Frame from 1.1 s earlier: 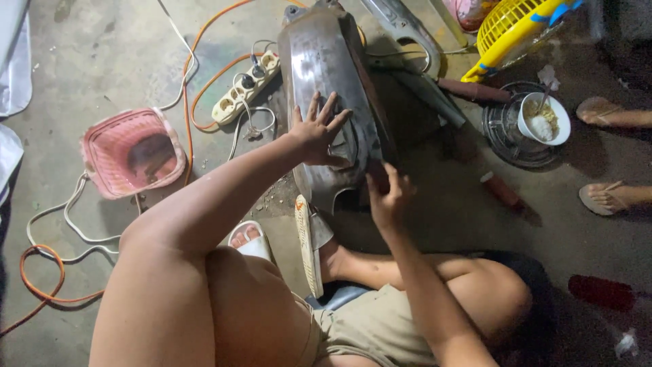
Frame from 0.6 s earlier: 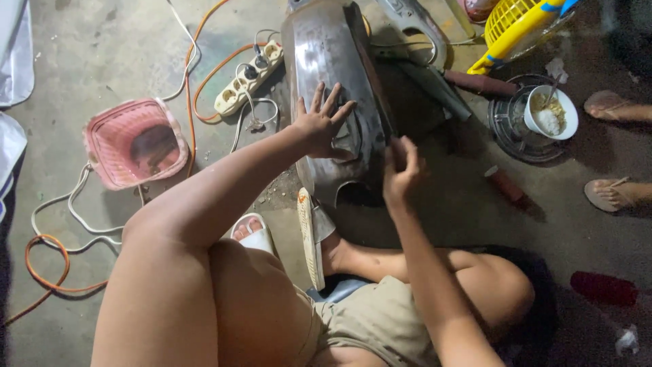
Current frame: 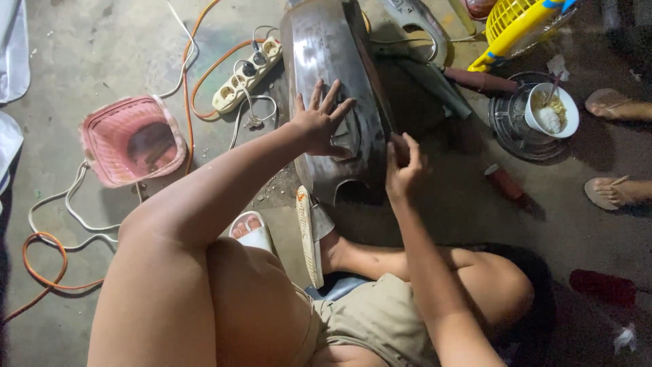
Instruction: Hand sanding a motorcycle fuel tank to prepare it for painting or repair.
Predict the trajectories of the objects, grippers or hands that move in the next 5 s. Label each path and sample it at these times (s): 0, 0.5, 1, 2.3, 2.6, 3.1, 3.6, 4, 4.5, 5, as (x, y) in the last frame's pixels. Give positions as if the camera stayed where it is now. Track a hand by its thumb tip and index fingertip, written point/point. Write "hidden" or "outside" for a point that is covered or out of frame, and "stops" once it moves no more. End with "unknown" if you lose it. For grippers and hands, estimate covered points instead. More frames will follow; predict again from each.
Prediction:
reddish-brown sandpaper piece: (400, 149) (384, 165) (392, 157) (398, 152) (398, 151) (384, 165) (399, 149) (385, 163) (387, 121) (360, 84)
left hand: (351, 160)/(352, 101) (350, 160)/(351, 102) (351, 160)/(352, 101) (350, 159)/(352, 100) (350, 159)/(351, 101) (349, 158)/(351, 99) (349, 159)/(351, 100) (351, 160)/(353, 98) (350, 156)/(353, 97) (303, 107)/(293, 65)
right hand: (388, 145)/(401, 135) (375, 162)/(388, 151) (380, 154)/(394, 140) (387, 149)/(399, 139) (385, 147)/(398, 137) (373, 165)/(389, 152) (385, 148)/(406, 137) (375, 164)/(392, 150) (375, 119)/(395, 108) (343, 84)/(354, 84)

